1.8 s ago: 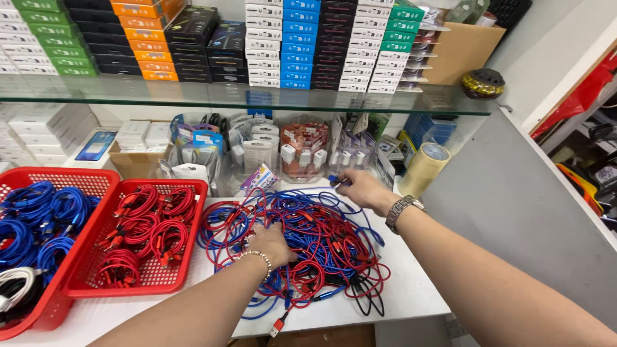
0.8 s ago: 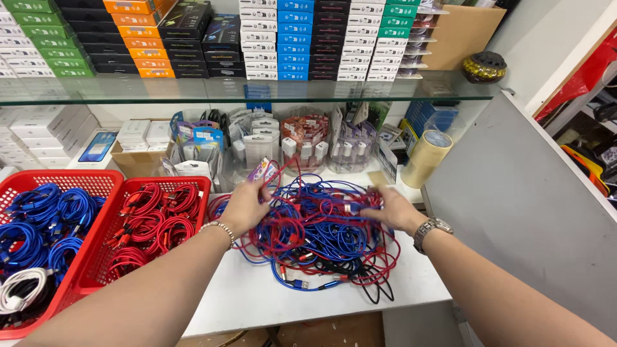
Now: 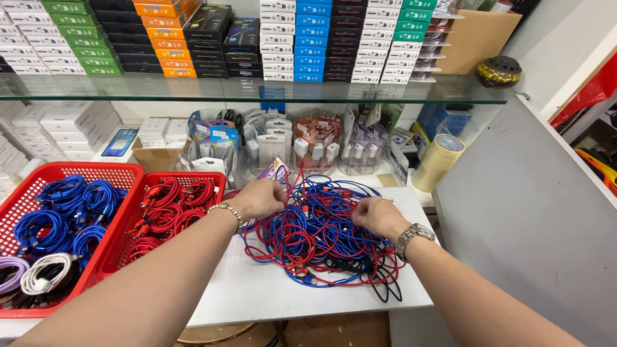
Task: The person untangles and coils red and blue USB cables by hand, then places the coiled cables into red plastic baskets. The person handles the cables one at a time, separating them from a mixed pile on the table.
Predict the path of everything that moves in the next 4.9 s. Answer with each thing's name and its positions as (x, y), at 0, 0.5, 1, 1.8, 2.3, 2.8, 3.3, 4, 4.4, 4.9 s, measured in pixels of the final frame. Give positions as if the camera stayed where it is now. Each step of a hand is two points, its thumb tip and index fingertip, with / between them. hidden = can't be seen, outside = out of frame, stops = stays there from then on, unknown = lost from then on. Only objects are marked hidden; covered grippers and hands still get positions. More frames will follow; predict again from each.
blue USB cable: (323, 207) (364, 130) (340, 173) (395, 158) (343, 165) (228, 172) (303, 158) (271, 161) (286, 166) (242, 168)
left hand: (281, 208)/(283, 205) (316, 161)/(319, 175) (291, 114)/(308, 115) (373, 182)/(374, 154) (338, 135)/(351, 144) (195, 129)/(194, 121) (301, 184)/(308, 183) (247, 150)/(254, 155) (299, 154)/(310, 167) (230, 138)/(237, 149)
right hand: (354, 221)/(358, 215) (377, 128)/(369, 133) (401, 209)/(401, 207) (396, 143)/(393, 134) (362, 172)/(350, 154) (288, 223)/(277, 236) (307, 131)/(298, 146) (326, 113)/(315, 133) (325, 135)/(314, 127) (351, 181)/(361, 176)

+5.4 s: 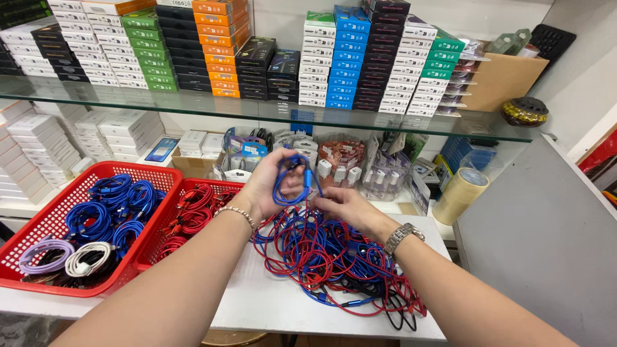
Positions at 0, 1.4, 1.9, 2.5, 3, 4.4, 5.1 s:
blue USB cable: (294, 181) (308, 213) (304, 226) (334, 199) (327, 161) (320, 191) (310, 171)
left hand: (294, 150)/(297, 168) (332, 208)/(335, 207) (326, 218)/(320, 224) (331, 160)/(338, 188) (330, 117)/(354, 123) (324, 171)/(329, 186) (321, 147)/(331, 156)
right hand: (315, 204)/(313, 206) (376, 228)/(374, 228) (329, 213)/(315, 202) (373, 145)/(362, 158) (349, 199)/(343, 210) (347, 180)/(337, 195) (316, 219)/(302, 234)

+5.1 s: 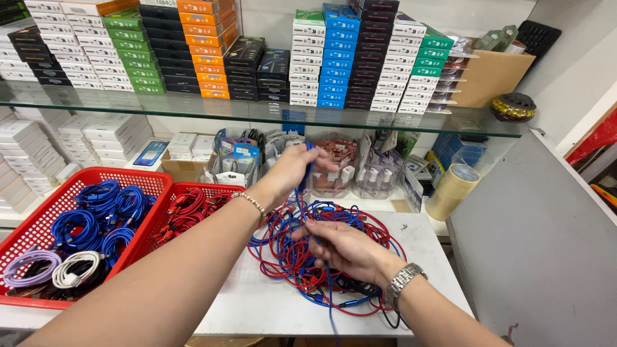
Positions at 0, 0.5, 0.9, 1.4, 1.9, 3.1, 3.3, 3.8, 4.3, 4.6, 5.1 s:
blue USB cable: (306, 173) (333, 186) (315, 161) (328, 199) (305, 181) (337, 193) (341, 200) (344, 203) (348, 203) stops
left hand: (317, 149)/(327, 158) (328, 146)/(334, 161) (323, 155)/(330, 168) (327, 163)/(331, 183) (321, 186)/(313, 196) (324, 185)/(331, 188) (330, 191)/(337, 195) (338, 195)/(338, 196) (339, 195)/(342, 198) (340, 195)/(340, 195) (350, 195)/(329, 185)
right hand: (313, 222)/(299, 237) (370, 183)/(364, 188) (315, 223)/(299, 233) (369, 194)/(360, 200) (305, 229)/(296, 236) (363, 189)/(354, 192) (360, 195)/(353, 196) (363, 188)/(351, 186) (363, 202)/(352, 197) (377, 195)/(355, 207) (352, 201)/(345, 202)

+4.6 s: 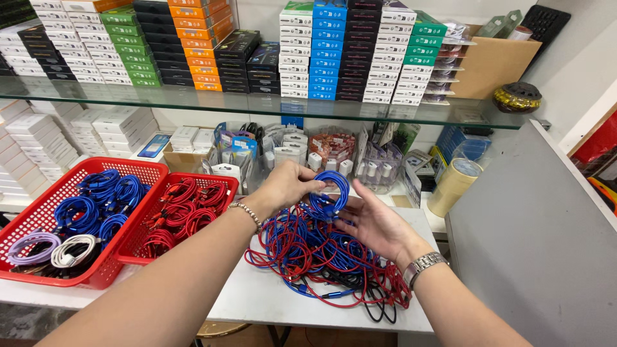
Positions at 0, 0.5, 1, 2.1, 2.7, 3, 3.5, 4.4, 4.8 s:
blue USB cable: (328, 195) (333, 194) (320, 199) (119, 215) (120, 224) stops
red USB cable: hidden hidden hidden hidden hidden hidden (369, 233) (402, 205) (330, 173)
left hand: (323, 186)/(324, 186) (331, 185)/(312, 176) (304, 189)/(306, 190) (121, 218)/(117, 217) (141, 189)/(133, 178) (222, 183)/(220, 180) (324, 198)/(323, 199) (362, 194)/(363, 202) (340, 162)/(348, 173)
right hand: (355, 185)/(334, 197) (336, 192)/(329, 193) (329, 196)/(325, 191) (134, 214)/(139, 209) (149, 190)/(155, 184) (234, 181)/(240, 178) (366, 221)/(374, 220) (426, 183)/(420, 171) (381, 183)/(383, 173)

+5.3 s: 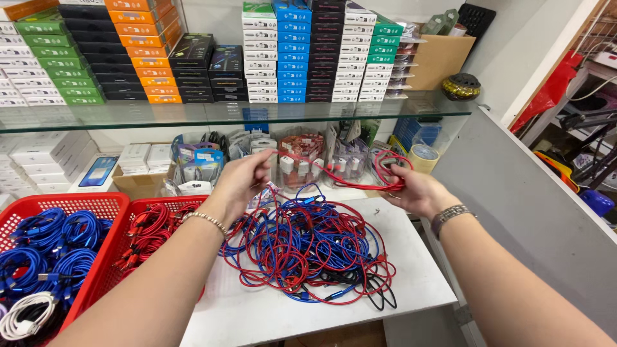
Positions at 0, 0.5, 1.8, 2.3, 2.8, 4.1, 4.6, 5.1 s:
red USB cable: (357, 178) (333, 162) (279, 187) (288, 174) (300, 182) (268, 175) (264, 212) (337, 213)
left hand: (268, 152)/(266, 166) (321, 161)/(309, 132) (243, 191)/(231, 212) (256, 191)/(236, 176) (289, 172)/(291, 177) (189, 159)/(209, 163) (274, 171)/(279, 188) (288, 196)/(288, 204)
right hand: (395, 165)/(385, 169) (341, 155)/(333, 157) (276, 172)/(279, 185) (310, 152)/(308, 160) (322, 145)/(319, 149) (332, 180)/(333, 190) (320, 233)/(336, 242) (374, 151)/(363, 157)

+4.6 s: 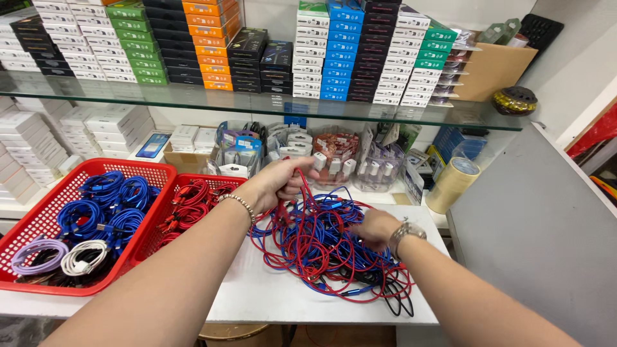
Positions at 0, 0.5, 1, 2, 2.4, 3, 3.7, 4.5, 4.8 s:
red USB cable: (299, 198) (369, 208) (361, 195) (344, 187) (354, 164) (319, 170) (336, 171) (280, 131) (271, 135)
left hand: (314, 159)/(317, 176) (323, 185)/(322, 194) (377, 166)/(378, 173) (340, 152)/(343, 174) (332, 160)/(325, 178) (324, 116)/(337, 117) (327, 126)/(335, 133) (250, 111)/(253, 104) (283, 119)/(290, 125)
right hand: (348, 227)/(363, 237) (414, 153)/(401, 157) (464, 232)/(484, 241) (363, 207)/(379, 175) (419, 161)/(413, 170) (329, 224)/(316, 242) (338, 198)/(335, 203) (363, 209)/(360, 213) (308, 237)/(300, 256)

